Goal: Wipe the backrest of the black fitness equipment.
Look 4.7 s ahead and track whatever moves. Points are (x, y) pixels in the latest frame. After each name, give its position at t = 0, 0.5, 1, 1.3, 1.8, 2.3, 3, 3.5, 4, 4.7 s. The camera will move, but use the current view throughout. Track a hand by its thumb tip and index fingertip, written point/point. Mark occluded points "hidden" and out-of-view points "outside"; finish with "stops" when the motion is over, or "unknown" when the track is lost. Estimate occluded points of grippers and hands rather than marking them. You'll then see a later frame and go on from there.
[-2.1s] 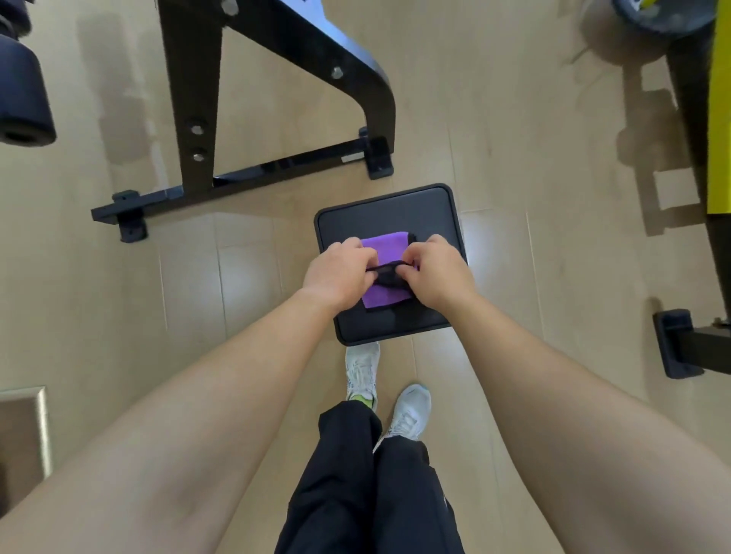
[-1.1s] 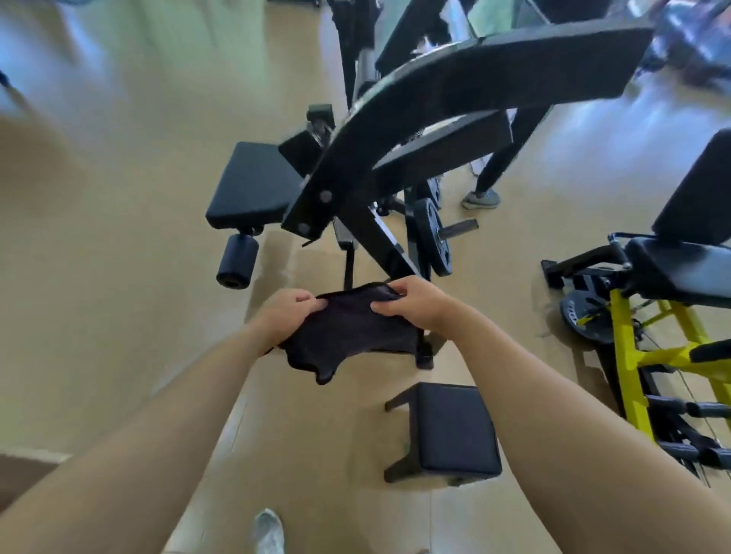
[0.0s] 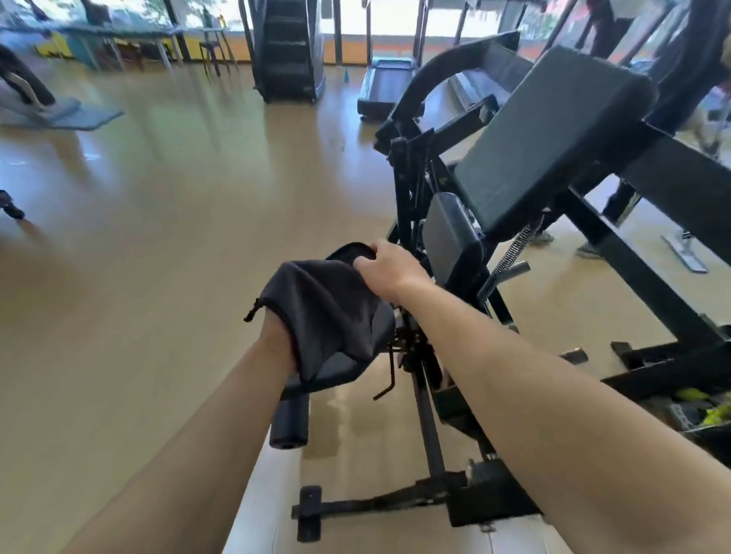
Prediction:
purple and dark gray cleaning cloth: (326, 311) (407, 228) (464, 171) (491, 144) (558, 109) (587, 86) (567, 75) (538, 79) (502, 123) (485, 157)
right hand: (358, 258)/(369, 252) (514, 163)/(523, 159) (635, 67)/(625, 86) (655, 64)/(631, 76) (658, 65)/(640, 79) (661, 61)/(648, 75) (663, 57)/(643, 77) (571, 74)/(594, 45) (560, 78)/(594, 44) (565, 77)/(597, 47)

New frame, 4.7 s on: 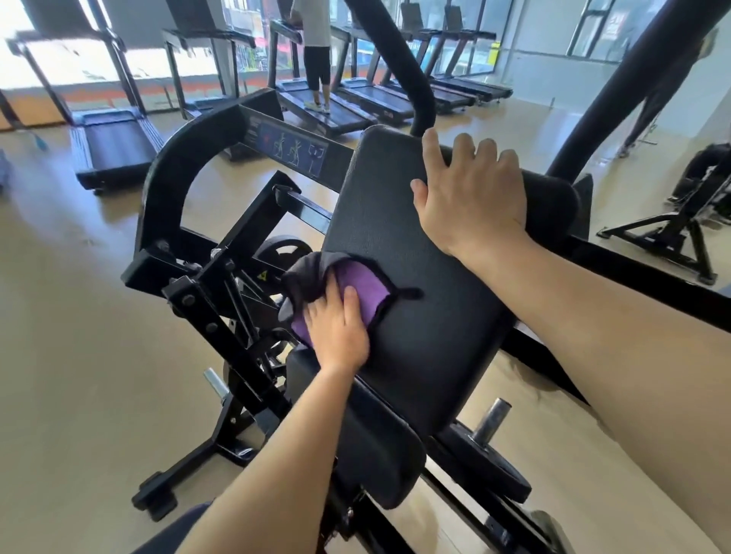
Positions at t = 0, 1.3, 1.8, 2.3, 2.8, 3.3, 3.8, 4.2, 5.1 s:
purple and dark gray cleaning cloth: (343, 291) (336, 210) (364, 135) (390, 143) (464, 177) (522, 192) (533, 202) (456, 331) (432, 400)
left hand: (348, 294)/(337, 284) (335, 221)/(337, 222) (353, 160)/(354, 158) (417, 155)/(406, 124) (541, 203)/(546, 183) (558, 231)/(552, 177) (521, 251)/(518, 193) (447, 386)/(450, 334) (440, 443)/(425, 414)
right hand: (424, 181)/(445, 132) (424, 178)/(440, 135) (422, 175)/(440, 129) (466, 163)/(465, 110) (501, 140)/(476, 111) (550, 214)/(560, 172) (526, 250)/(573, 207) (434, 390)/(483, 351) (403, 441)/(422, 407)

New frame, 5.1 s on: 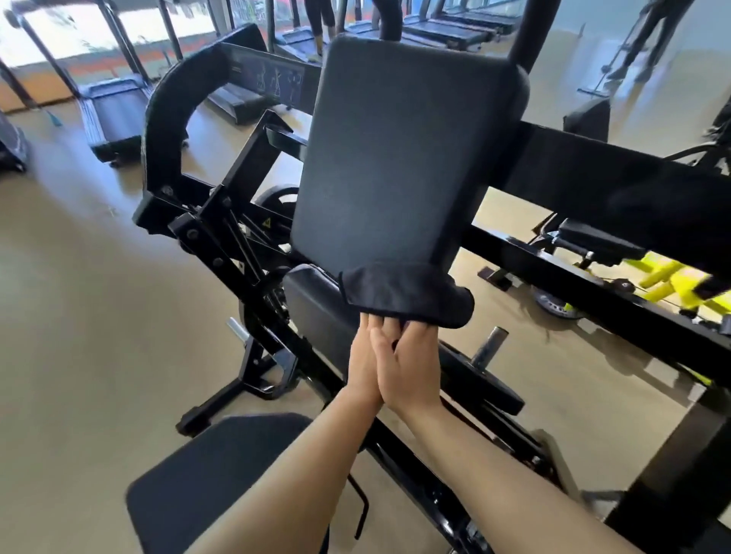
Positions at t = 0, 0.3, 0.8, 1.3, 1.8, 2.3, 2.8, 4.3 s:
purple and dark gray cleaning cloth: (405, 295) (387, 332) (408, 328) (329, 285) (408, 340) (368, 316) (311, 271) (414, 308)
left hand: (411, 328)/(403, 312) (396, 341)/(389, 335) (374, 299)/(390, 294) (299, 245)/(307, 234) (373, 306)/(397, 305) (343, 277)/(348, 273) (298, 230)/(307, 223) (396, 290)/(386, 297)
right hand: (376, 325)/(398, 304) (405, 345)/(393, 348) (451, 304)/(420, 312) (445, 307)/(417, 307) (445, 325)/(417, 326) (445, 290)/(422, 289) (453, 281)/(435, 275) (450, 292)/(441, 298)

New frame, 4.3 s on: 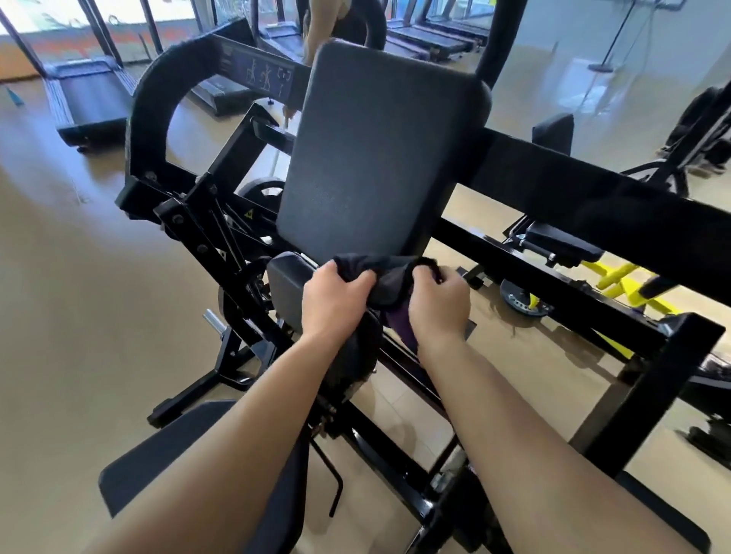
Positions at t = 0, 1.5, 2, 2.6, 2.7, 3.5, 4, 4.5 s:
purple and dark gray cleaning cloth: (388, 286) (322, 209) (439, 97) (399, 248) (394, 254) (290, 278) (274, 261) (342, 321)
left hand: (373, 269)/(364, 277) (328, 234)/(327, 224) (421, 134)/(431, 115) (367, 257)/(373, 245) (363, 267)/(367, 256) (278, 271)/(289, 262) (264, 269)/(274, 252) (342, 352)/(361, 330)
right hand: (419, 272)/(411, 277) (329, 214)/(313, 175) (445, 119)/(466, 75) (395, 258)/(426, 241) (393, 267)/(422, 250) (272, 291)/(309, 268) (268, 270)/(285, 249) (343, 353)/(375, 326)

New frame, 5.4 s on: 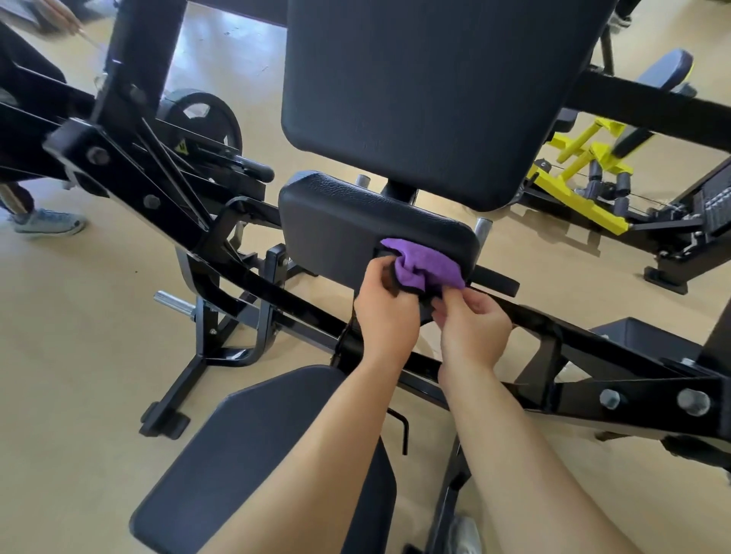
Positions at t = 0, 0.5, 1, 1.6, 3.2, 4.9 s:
purple and dark gray cleaning cloth: (420, 268) (417, 271) (400, 257) (275, 189) (348, 231) (467, 320)
left hand: (409, 284)/(408, 265) (426, 268)/(417, 273) (398, 261)/(398, 262) (267, 203)/(268, 190) (376, 248)/(331, 244) (491, 333)/(464, 325)
right hand: (448, 283)/(448, 286) (454, 267)/(445, 278) (440, 233)/(448, 209) (396, 216)/(406, 208) (413, 221)/(403, 206) (481, 313)/(464, 306)

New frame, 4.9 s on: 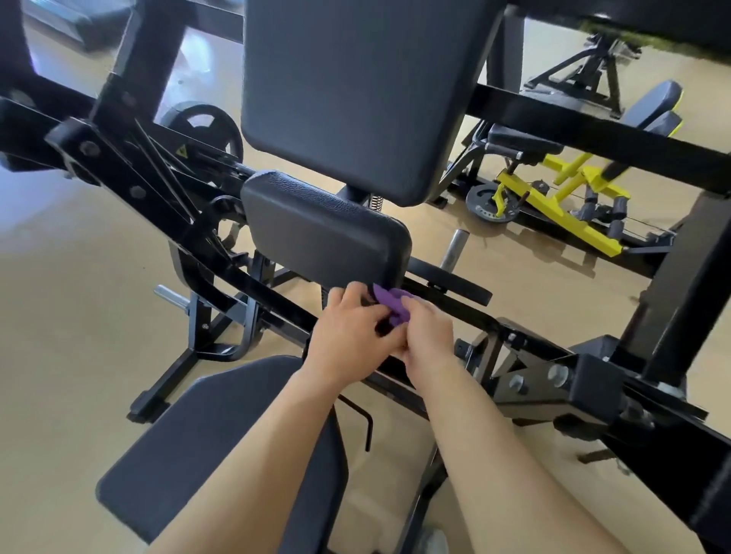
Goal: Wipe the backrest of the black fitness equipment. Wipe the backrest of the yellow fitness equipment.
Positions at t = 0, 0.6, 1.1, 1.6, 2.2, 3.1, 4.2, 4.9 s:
purple and dark gray cleaning cloth: (391, 304) (386, 291) (276, 302) (261, 172) (263, 261) (306, 420) outside outside
left hand: (402, 313)/(387, 307) (330, 273)/(345, 277) (262, 299)/(275, 303) (248, 155)/(259, 157) (260, 240)/(276, 244) (316, 402)/(345, 380) outside outside
right hand: (406, 299)/(394, 293) (369, 293)/(389, 283) (247, 314)/(258, 325) (299, 222)/(304, 190) (290, 229)/(304, 184) (304, 385)/(323, 391) outside outside

